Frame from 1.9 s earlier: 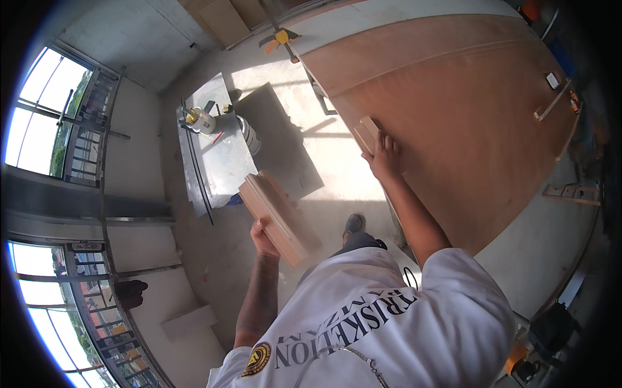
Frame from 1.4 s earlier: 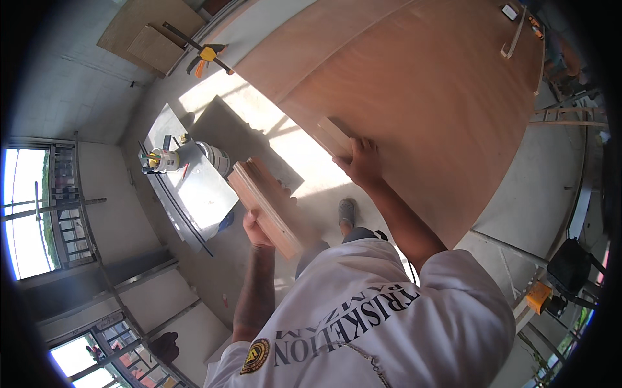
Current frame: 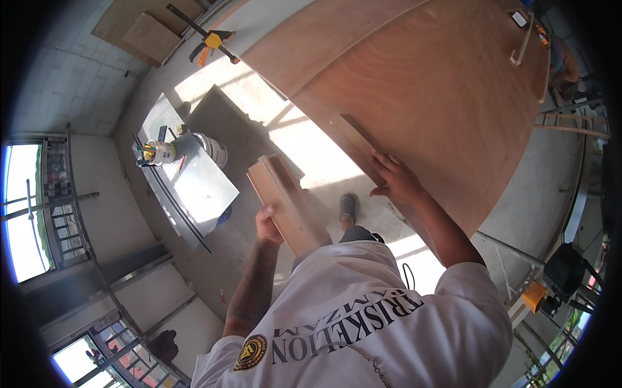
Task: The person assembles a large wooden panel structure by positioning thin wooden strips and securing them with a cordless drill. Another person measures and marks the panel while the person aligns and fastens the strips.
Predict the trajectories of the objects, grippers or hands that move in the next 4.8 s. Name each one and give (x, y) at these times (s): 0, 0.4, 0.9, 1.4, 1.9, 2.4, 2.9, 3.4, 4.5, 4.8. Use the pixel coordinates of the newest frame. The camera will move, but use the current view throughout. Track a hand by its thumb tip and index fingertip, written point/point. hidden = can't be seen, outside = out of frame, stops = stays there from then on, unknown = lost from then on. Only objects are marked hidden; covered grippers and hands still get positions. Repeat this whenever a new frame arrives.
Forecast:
bundle of short plywood strips: (289, 207) (291, 210) (293, 213) (300, 201) (321, 185) (324, 184) (307, 195) (308, 196) (315, 193) (310, 196)
short plywood strips: hidden hidden hidden hidden (332, 179) (354, 164) (376, 132) (372, 141) (365, 136) (358, 148)
left hand: (270, 208)/(292, 186) (275, 212)/(295, 191) (277, 215)/(296, 194) (289, 204)/(310, 180) (319, 188)/(328, 172) (323, 184)/(332, 168) (305, 195)/(317, 177) (305, 195)/(318, 179) (318, 190)/(319, 172) (312, 194)/(314, 179)
right hand: (373, 195)/(372, 157) (376, 193)/(374, 164) (377, 192)/(377, 168) (378, 183)/(376, 162) (338, 195)/(335, 172) (360, 166)/(351, 166) (383, 131)/(384, 118) (380, 139)/(379, 129) (366, 151)/(367, 132) (361, 159)/(356, 142)

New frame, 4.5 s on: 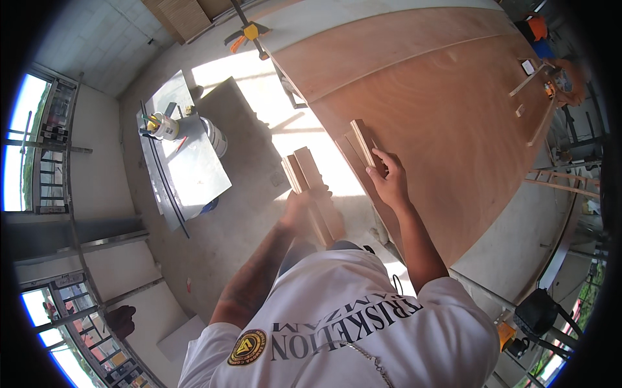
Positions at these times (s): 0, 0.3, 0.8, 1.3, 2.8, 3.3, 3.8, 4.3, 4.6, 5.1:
bundle of short plywood strips: (313, 196) (308, 198) (315, 194) (329, 184) (328, 181) (337, 184) (340, 186) (337, 186) (332, 189) (318, 195)
short plywood strips: (371, 153) (361, 164) (367, 159) (366, 154) hidden hidden hidden hidden hidden hidden
short plywood strips: hidden hidden hidden (341, 174) (373, 145) (377, 151) (376, 158) (377, 159) (377, 158) (372, 164)
left hand: (318, 193)/(320, 178) (311, 196)/(314, 184) (320, 192)/(321, 184) (329, 176)/(335, 171) (336, 182)/(337, 174) (343, 186)/(346, 175) (346, 188)/(349, 177) (344, 189)/(345, 177) (336, 189)/(340, 177) (322, 188)/(325, 184)
right hand: (369, 168)/(373, 151) (361, 175)/(360, 158) (358, 173)/(363, 157) (336, 194)/(349, 177) (376, 159)/(381, 141) (380, 159)/(384, 143) (381, 162)/(380, 149) (377, 150)/(377, 140) (339, 139)/(336, 127) (336, 146)/(342, 137)

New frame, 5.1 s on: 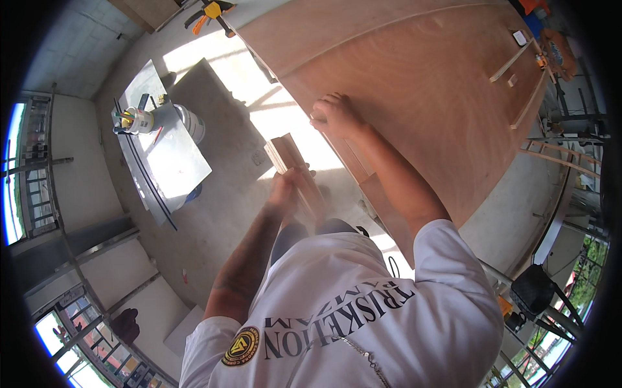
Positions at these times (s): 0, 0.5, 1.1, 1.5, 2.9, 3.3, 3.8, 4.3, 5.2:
bundle of short plywood strips: (296, 177) (321, 174) (307, 165) (308, 160) (317, 155) (328, 158) (340, 138) (341, 134) (338, 130)
left hand: (301, 169)/(304, 164) (330, 172)/(332, 165) (312, 164)/(317, 155) (315, 151)/(321, 147) (318, 137)/(319, 137) (332, 148)/(324, 150) (341, 157)/(331, 144) (359, 175)/(329, 150) (312, 166)/(294, 146)
right hand: (313, 122)/(318, 111) (368, 114)/(373, 111) (332, 158)/(332, 145) (320, 170)/(317, 150) (355, 154)/(353, 136) (360, 149)/(367, 130) (357, 140)/(367, 124) (352, 133)/(361, 124) (395, 139)/(403, 126)

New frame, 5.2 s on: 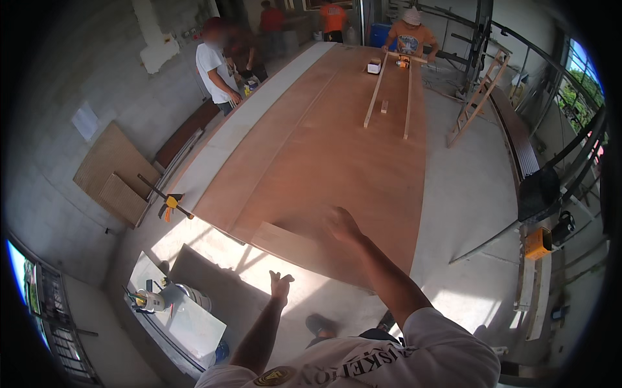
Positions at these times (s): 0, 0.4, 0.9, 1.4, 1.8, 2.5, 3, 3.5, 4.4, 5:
long thin wooden strip: (408, 99) (408, 99) (408, 99) (408, 99) (408, 99) (408, 99) (408, 99) (408, 99) (407, 86) (407, 93)
left hand: (290, 277)/(274, 271) (361, 318)/(361, 317) (429, 248)/(428, 241) (443, 204)/(442, 202) (445, 152)/(444, 150) (461, 117)/(460, 118) (440, 97)/(439, 98) (424, 78)/(424, 77) (410, 79)/(401, 76) (411, 79)/(402, 78)
right hand: (322, 220)/(326, 209) (441, 295)/(439, 292) (451, 274)/(448, 271) (448, 237)/(446, 235) (465, 213)/(465, 213) (471, 173)/(471, 175) (474, 165)/(473, 166) (450, 101)/(449, 103) (417, 60)/(415, 55) (413, 63)/(411, 60)

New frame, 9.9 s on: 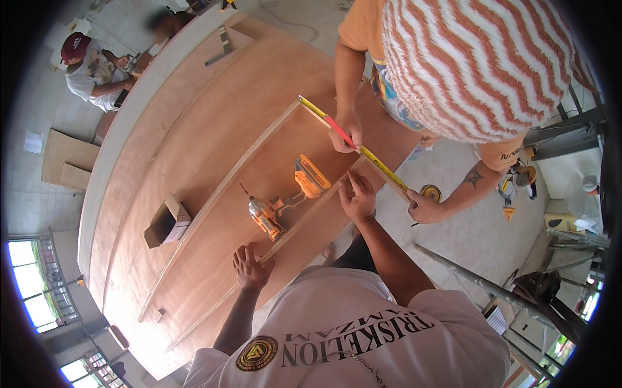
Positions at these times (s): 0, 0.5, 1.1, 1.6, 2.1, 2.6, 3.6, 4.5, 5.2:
orange cordless drill: (289, 200) (289, 200) (289, 200) (289, 200) (289, 200) (289, 200) (243, 145) (211, 149) (211, 149)
long thin wooden strip: (271, 251) (271, 251) (270, 252) (272, 252) (274, 249) (247, 278) (248, 268) (260, 264) (267, 254)
left hand: (271, 259)/(254, 245) (269, 260)/(254, 245) (269, 259)/(253, 245) (269, 259)/(254, 245) (271, 260)/(255, 244) (282, 250)/(261, 236) (281, 243)/(265, 234) (279, 253)/(263, 245) (271, 260)/(261, 246)
right hand: (341, 183)/(349, 168) (341, 184)/(348, 169) (340, 183)/(348, 169) (341, 182)/(348, 167) (342, 181)/(349, 168) (333, 186)/(327, 174) (241, 158)/(225, 139) (253, 197)/(239, 187) (314, 205)/(318, 194)

